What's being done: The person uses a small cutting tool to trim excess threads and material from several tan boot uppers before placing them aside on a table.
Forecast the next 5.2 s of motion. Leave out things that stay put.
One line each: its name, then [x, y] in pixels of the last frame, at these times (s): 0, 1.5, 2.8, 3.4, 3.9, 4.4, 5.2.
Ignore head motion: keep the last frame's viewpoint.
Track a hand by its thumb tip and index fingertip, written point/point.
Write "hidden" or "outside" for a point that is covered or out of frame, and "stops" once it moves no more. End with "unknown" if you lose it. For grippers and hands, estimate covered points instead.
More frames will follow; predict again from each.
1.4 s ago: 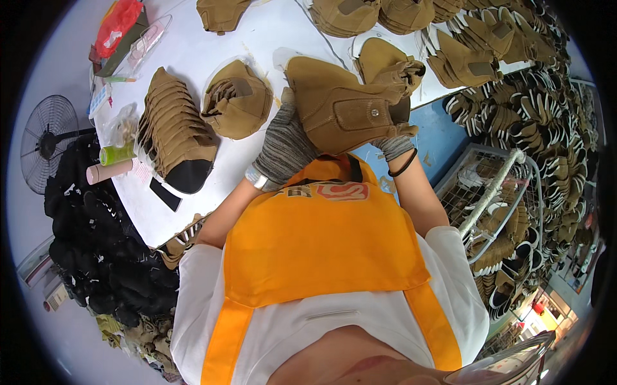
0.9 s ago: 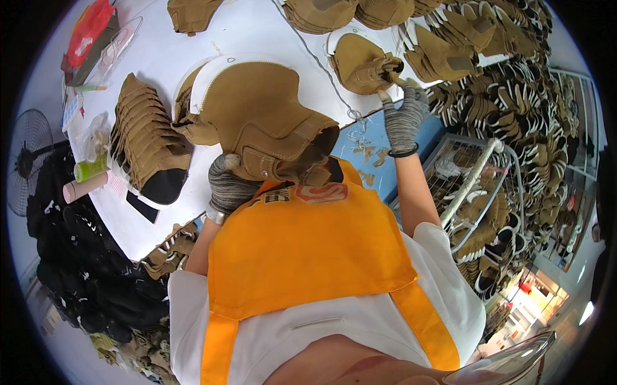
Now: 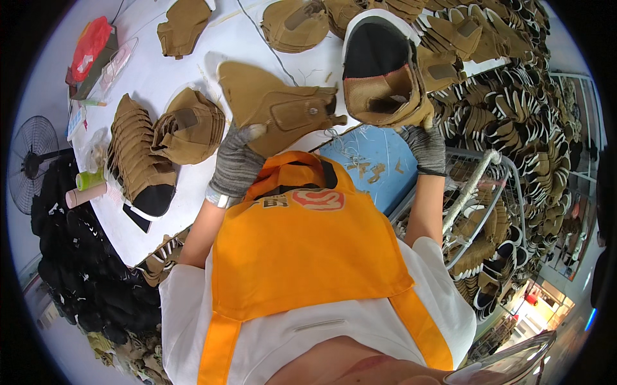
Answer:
tan boot upper: [278, 108] [314, 92] [295, 42] [188, 100] [262, 68] [266, 62] [268, 62]
small stack of tan boot uppers: [384, 72] [271, 65] hidden [356, 81] stops
left hand: [258, 131]/[263, 105] [274, 106]/[284, 91] [274, 80]/[300, 51] [182, 133]/[213, 89] [248, 131]/[238, 92] [262, 340]/[292, 326] [229, 362]/[261, 359]
right hand: [432, 118]/[418, 100] [363, 123]/[367, 106] [338, 131]/[363, 104] [236, 183]/[230, 102] [290, 82]/[296, 61] [302, 68]/[300, 63] [301, 70]/[302, 66]

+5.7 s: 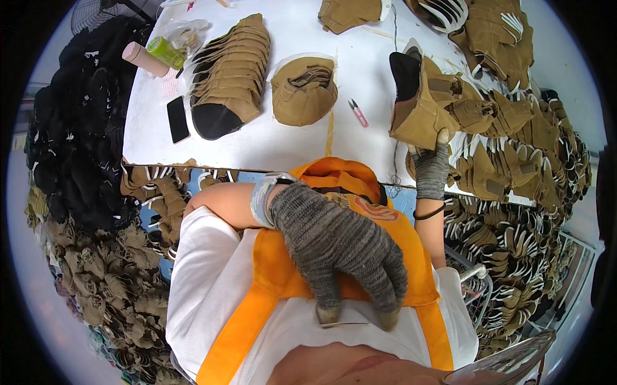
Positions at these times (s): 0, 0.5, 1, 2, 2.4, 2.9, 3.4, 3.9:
tan boot upper: [420, 104] [417, 87] [294, 79] [310, 81] [315, 74] [321, 58] [321, 56] [320, 65]
tan boot upper: [351, 13] [351, 13] [351, 13] [351, 13] [351, 13] [351, 13] [355, 5] [368, 22]
left hand: [337, 327]/[376, 321] [331, 203]/[349, 192] [258, 106]/[262, 98] [285, 81]/[286, 80] [302, 74]/[290, 53] [322, 86]/[309, 59] stops
right hand: [446, 134]/[433, 126] [440, 110]/[439, 100] [302, 96]/[330, 53] [322, 109]/[339, 72] [330, 95]/[334, 77] [347, 39]/[358, 35] [342, 24]/[344, 17] [389, 17]/[387, 16]

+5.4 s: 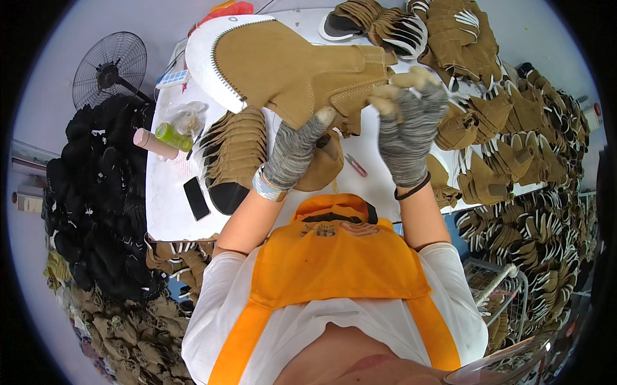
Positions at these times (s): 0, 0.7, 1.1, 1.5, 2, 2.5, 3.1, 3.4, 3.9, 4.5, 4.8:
tan boot upper: [289, 72] [304, 74] [304, 75] [306, 74] [302, 82] [309, 89] [327, 83] [298, 78] [303, 87] [353, 88] [355, 85]
left hand: [328, 114]/[328, 95] [331, 142]/[327, 112] [338, 150]/[344, 130] [336, 151]/[338, 126] [305, 122]/[292, 89] [319, 119]/[309, 96] [274, 99]/[311, 84] [301, 124]/[298, 92] [272, 113]/[296, 92] [335, 129]/[335, 136] [334, 119]/[344, 122]
right hand: [391, 93]/[397, 84] [365, 119]/[370, 88] [339, 132]/[341, 105] [340, 135]/[343, 115] [365, 113]/[347, 97] [359, 107]/[345, 91] [371, 105]/[358, 110] [410, 95]/[384, 110] [375, 112]/[361, 107] [372, 101]/[365, 93] [343, 123]/[344, 112]

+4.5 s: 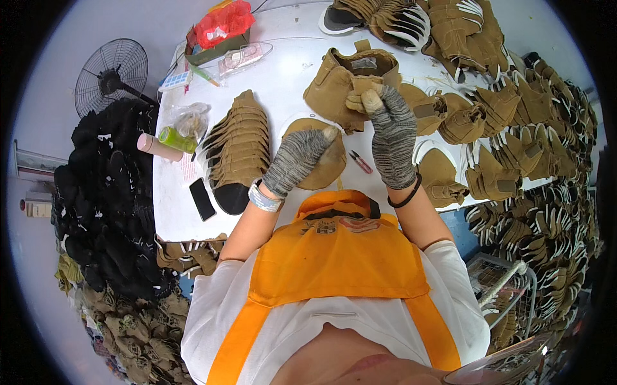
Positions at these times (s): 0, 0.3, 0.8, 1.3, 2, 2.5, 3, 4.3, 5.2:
tan boot upper: [349, 87] [352, 82] [322, 93] [316, 97] [308, 128] [349, 151] [364, 183] hidden [411, 163]
pink thread snips: [361, 162] [361, 162] [361, 162] [388, 159] [359, 139] hidden hidden hidden hidden
stool with white cushion: hidden hidden hidden hidden hidden [317, 304] [317, 304] [317, 304] [362, 302]
left hand: [333, 129]/[335, 136] [331, 119]/[342, 122] [302, 113]/[317, 109] [326, 137]/[326, 125] [347, 163]/[337, 145] [387, 187]/[386, 176] [400, 214]/[398, 201] [378, 193]/[377, 178] [392, 168]/[384, 165]
right hand: [369, 99]/[362, 91] [341, 123]/[341, 111] [363, 137]/[367, 127] [385, 150]/[384, 151] [355, 152]/[369, 139] [418, 164]/[427, 143] [441, 176]/[441, 158] [444, 198]/[445, 185] [334, 297]/[333, 291]

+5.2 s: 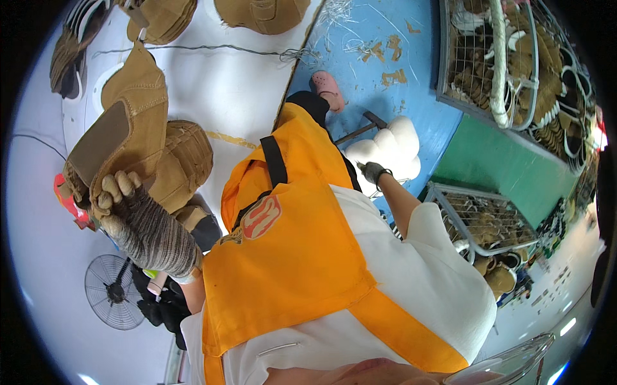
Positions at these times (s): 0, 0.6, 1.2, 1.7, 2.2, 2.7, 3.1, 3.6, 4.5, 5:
tan boot upper: [125, 130] [117, 122] [129, 128] [107, 176] [95, 172] [108, 161] [127, 84] [125, 112] [127, 171] [115, 152]
pink thread snips: hidden hidden hidden [141, 183] [122, 169] hidden hidden hidden [166, 77] [226, 8]
left hand: [108, 217]/[113, 206] [103, 225]/[107, 207] [167, 170]/[168, 152] [161, 187]/[153, 167] [151, 202]/[145, 178] [153, 193]/[150, 171] [210, 152]/[190, 122] [145, 219]/[148, 159] [138, 236]/[132, 182] [175, 188]/[138, 182]
right hand: [364, 168]/[359, 163] [365, 138]/[364, 133] [296, 28]/[283, 33] [152, 196]/[140, 158] [140, 191]/[132, 156] [140, 75]/[156, 61] [159, 19]/[161, 37] [129, 40]/[136, 49] [133, 72]/[133, 100] outside/[186, 4]

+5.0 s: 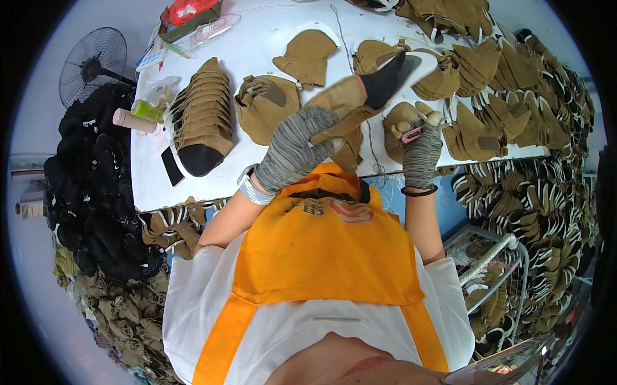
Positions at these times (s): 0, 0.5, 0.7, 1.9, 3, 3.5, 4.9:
tan boot upper: [355, 101] [365, 83] [370, 87] [343, 104] [349, 138] [348, 143] [300, 99]
pink thread snips: [415, 133] [389, 143] [384, 131] [420, 136] [401, 140] [419, 155] [442, 121]
left hand: [336, 145]/[331, 116] [343, 131]/[350, 120] [350, 136]/[355, 127] [288, 107]/[319, 101] [341, 156]/[348, 111] [350, 148]/[343, 126] [288, 103]/[298, 80]
right hand: [433, 113]/[411, 108] [385, 145]/[391, 134] [380, 139]/[389, 128] [403, 129]/[397, 112] [385, 137]/[375, 127] [402, 150]/[400, 143] [421, 116]/[427, 114]

